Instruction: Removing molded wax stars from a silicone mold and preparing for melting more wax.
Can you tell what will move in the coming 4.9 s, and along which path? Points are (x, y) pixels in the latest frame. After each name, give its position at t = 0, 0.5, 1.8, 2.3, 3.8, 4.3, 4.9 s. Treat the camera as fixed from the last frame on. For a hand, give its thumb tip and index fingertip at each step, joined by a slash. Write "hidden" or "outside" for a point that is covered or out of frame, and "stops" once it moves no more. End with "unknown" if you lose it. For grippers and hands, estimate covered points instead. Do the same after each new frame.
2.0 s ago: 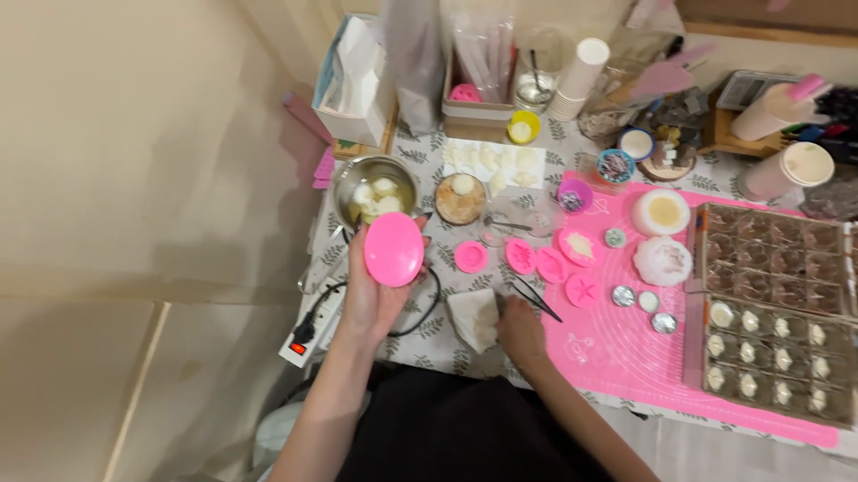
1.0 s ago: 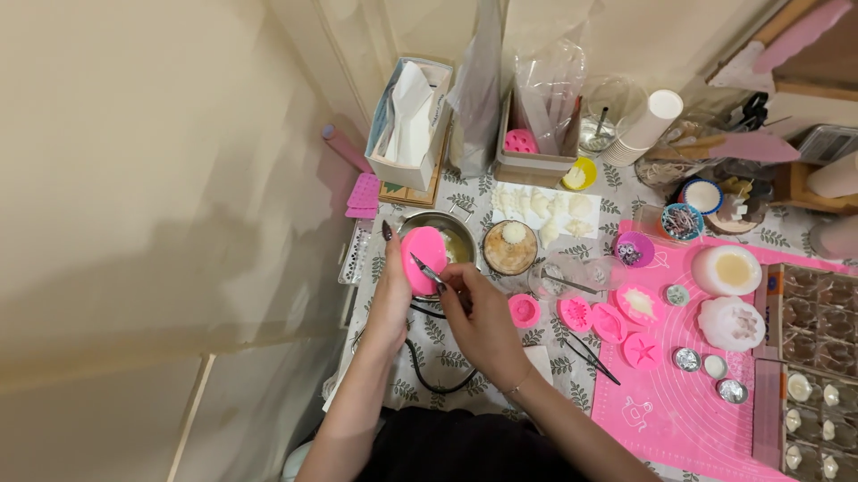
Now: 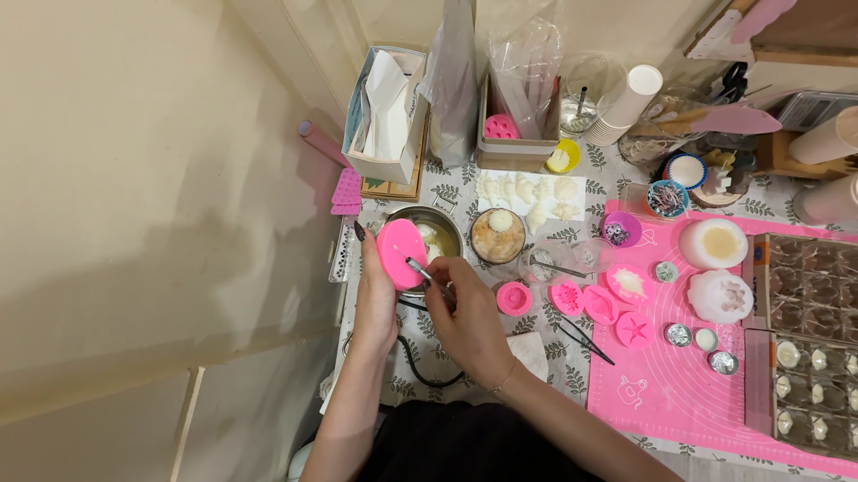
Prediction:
oval pink silicone mold: (401, 253) (398, 255) (398, 267) (397, 266) (571, 378) (582, 363) (575, 362)
metal craft knife: (428, 276) (442, 271) (504, 269) (480, 271) (636, 384) (658, 384) (684, 384)
black tweezers: (585, 339) (585, 339) (585, 339) (585, 339) (585, 339) (585, 339) (603, 344)
left hand: (362, 233)/(407, 230) (358, 238)/(400, 231) (413, 285)/(382, 238) (410, 278)/(382, 238) (602, 383)/(585, 384) (613, 362)/(576, 364) (605, 354)/(564, 355)
right hand: (430, 286)/(432, 270) (442, 281)/(446, 267) (466, 275)/(461, 261) (455, 271)/(456, 260) (658, 409)/(651, 398) (688, 399)/(705, 384) (621, 371)/(624, 358)

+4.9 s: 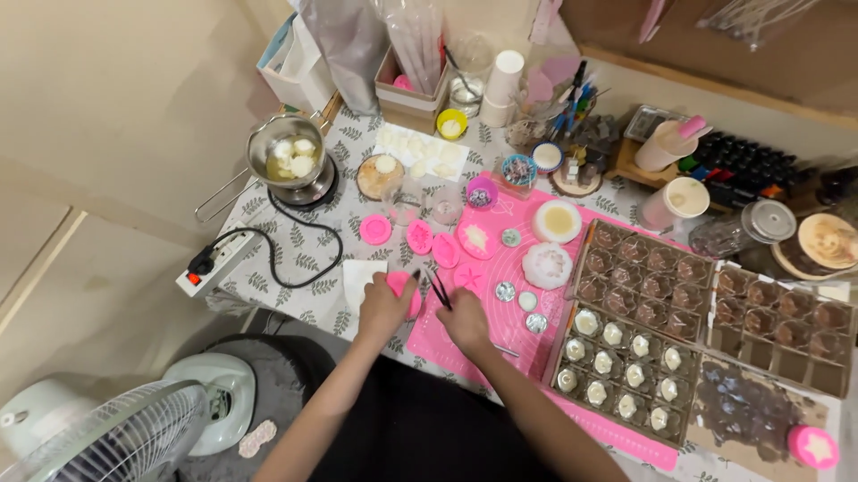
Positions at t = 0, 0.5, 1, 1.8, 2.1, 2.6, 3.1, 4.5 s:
oval pink silicone mold: (404, 292) (429, 271) (419, 284) stops
black tweezers: (438, 288) (602, 172) hidden hidden hidden hidden hidden hidden
round pink silicone star mold: (814, 447) (814, 447) (814, 447) (814, 447) (814, 447) (852, 467) outside (344, 202)
white wax star: (818, 449) (818, 449) (818, 449) (818, 449) (818, 449) (857, 469) outside (343, 202)
left hand: (414, 275)/(389, 277) (433, 270)/(404, 250) (368, 324)/(344, 310) (491, 262)/(503, 246) (554, 320)/(571, 293) (531, 303)/(524, 270) (618, 346)/(614, 308) (316, 188)/(337, 175)
right hand: (443, 311)/(453, 304) (605, 187)/(615, 184) (624, 107)/(625, 96) outside outside (818, 456)/outside (829, 447)/outside (356, 226)/(360, 210)

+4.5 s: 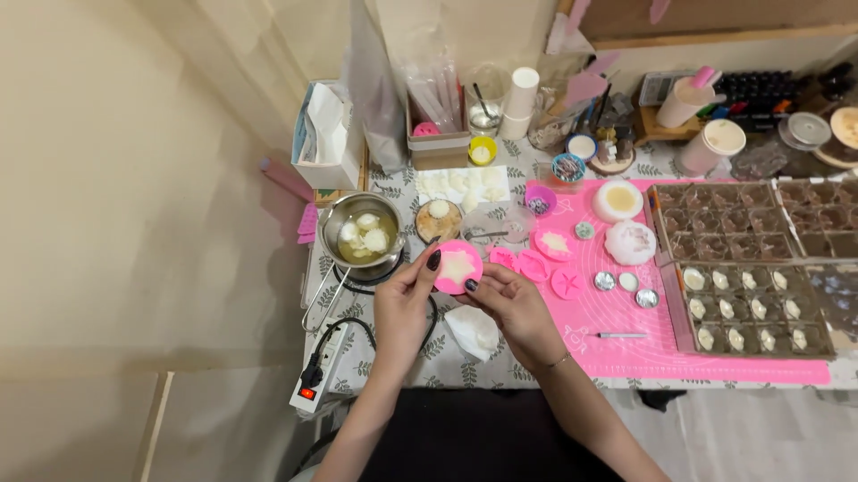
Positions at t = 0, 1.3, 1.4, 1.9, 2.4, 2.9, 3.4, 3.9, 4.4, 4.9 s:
round pink silicone star mold: (456, 266) (416, 282) (419, 284) (420, 291) (424, 293) (412, 288) (420, 293) (421, 297) (439, 292) (439, 283)
white wax star: (456, 266) (415, 281) (419, 284) (420, 291) (423, 293) (411, 288) (420, 292) (421, 296) (436, 294) (439, 282)
left hand: (434, 263)/(438, 246) (381, 269)/(400, 277) (397, 273)/(405, 279) (398, 275)/(399, 287) (401, 285)/(404, 294) (386, 271)/(391, 282) (388, 278)/(400, 290) (399, 279)/(397, 289) (411, 280)/(413, 279) (416, 275)/(425, 277)
right hand: (475, 284)/(464, 270) (438, 292)/(423, 274) (441, 291)/(427, 272) (443, 297)/(432, 290) (446, 290)/(434, 287) (433, 287)/(423, 281) (440, 286)/(427, 280) (442, 289)/(430, 282) (450, 286)/(437, 279) (457, 293)/(447, 274)

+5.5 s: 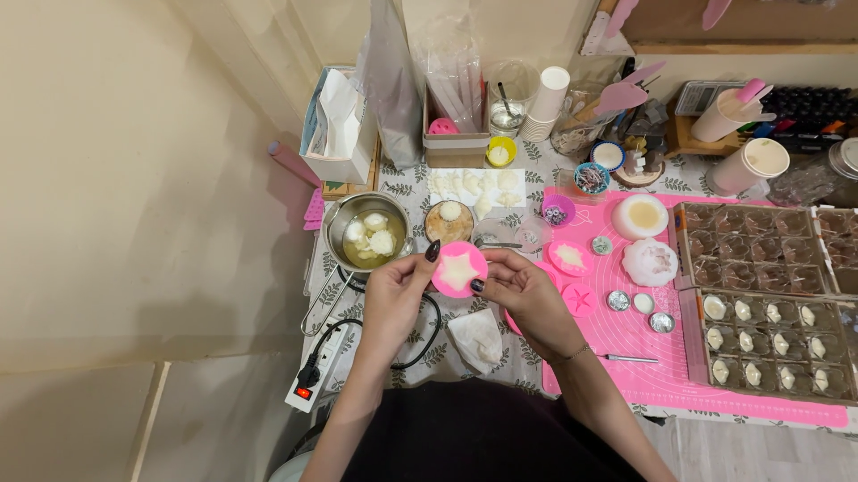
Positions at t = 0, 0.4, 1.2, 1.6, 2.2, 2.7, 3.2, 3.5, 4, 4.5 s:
round pink silicone star mold: (459, 269) (459, 268) (464, 265) (470, 287) (458, 270) (456, 273) (463, 279) (469, 281) (466, 280) (480, 287)
white wax star: (459, 269) (457, 269) (463, 267) (468, 290) (455, 270) (454, 273) (462, 280) (468, 282) (465, 280) (480, 287)
left hand: (432, 258)/(444, 267) (427, 256)/(440, 270) (432, 254)/(444, 257) (460, 271)/(461, 267) (442, 253)/(442, 256) (430, 257)/(432, 261) (436, 262)/(444, 269) (455, 271)/(458, 269) (442, 262)/(450, 266) (468, 276)/(470, 267)
right hand: (479, 284)/(472, 258) (482, 282)/(474, 259) (493, 280)/(479, 254) (484, 276)/(475, 268) (469, 276)/(454, 264) (467, 281)/(456, 269) (475, 287)/(468, 277) (475, 287)/(467, 274) (475, 285)/(466, 273) (487, 291)/(478, 285)

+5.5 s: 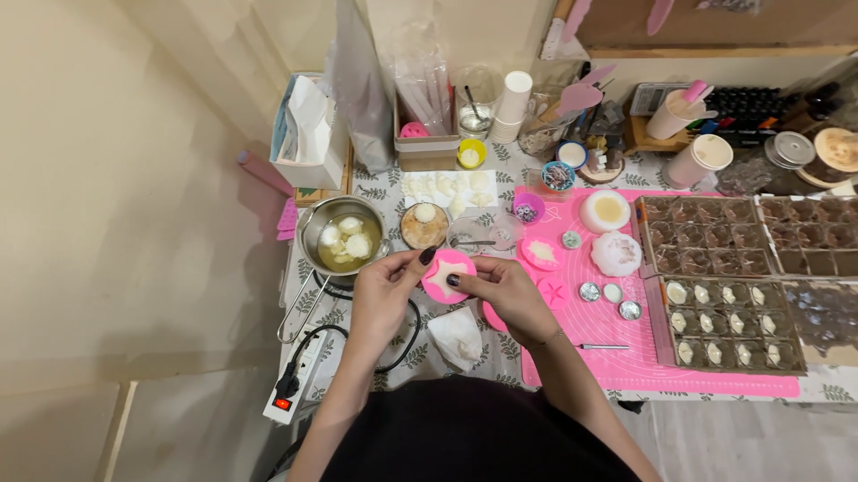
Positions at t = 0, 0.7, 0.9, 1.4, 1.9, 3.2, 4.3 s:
round pink silicone star mold: (448, 276) (464, 271) (473, 264) (482, 259) (482, 259) (473, 262) (449, 274)
white wax star: (446, 276) (463, 270) (472, 263) (481, 258) (482, 259) (473, 261) (448, 273)
left hand: (423, 261)/(426, 256) (436, 260)/(440, 251) (446, 254)/(451, 248) (462, 252)/(464, 242) (460, 246)/(463, 241) (452, 251)/(456, 245) (434, 257)/(435, 254)
right hand: (456, 280)/(445, 268) (481, 274)/(472, 263) (490, 269)/(482, 259) (502, 267)/(493, 255) (503, 265)/(495, 255) (495, 268)/(484, 257) (455, 272)/(443, 261)

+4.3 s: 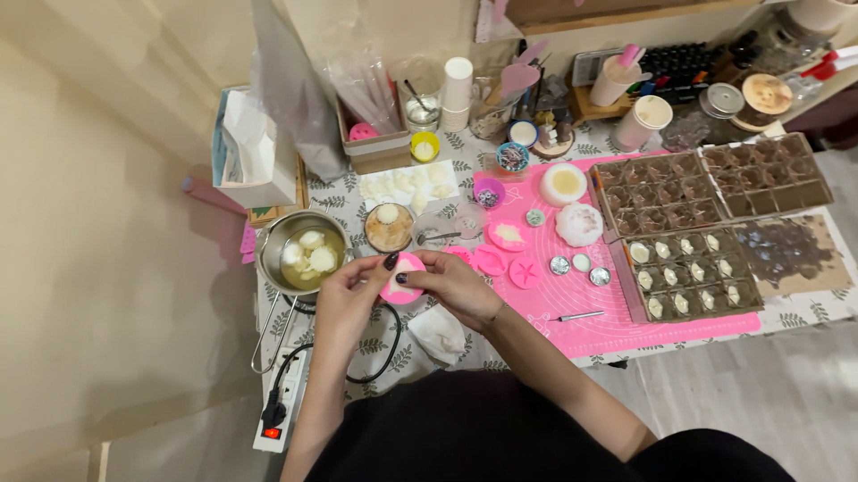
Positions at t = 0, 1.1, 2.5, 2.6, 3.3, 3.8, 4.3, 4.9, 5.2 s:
round pink silicone star mold: (401, 278) (384, 279) (376, 260) (369, 255) (374, 266) (378, 264) (379, 272) (384, 278) (372, 281)
white wax star: (399, 277) (382, 278) (374, 259) (369, 254) (374, 264) (376, 260) (379, 268) (399, 236) (408, 228)
left hand: (382, 264)/(384, 260) (357, 267)/(370, 272) (343, 257)/(361, 255) (339, 256)/(355, 251) (345, 255)/(364, 255) (349, 259)/(368, 252) (354, 262)/(373, 258) (359, 269)/(372, 272) (342, 278)/(354, 278)
right hand: (405, 276)/(393, 266) (394, 276)/(381, 270) (394, 262)/(379, 260) (398, 261)/(382, 253) (403, 262)/(385, 257) (403, 256)/(381, 250) (393, 272)/(387, 225) (409, 251)/(398, 232) (424, 235)/(404, 234)

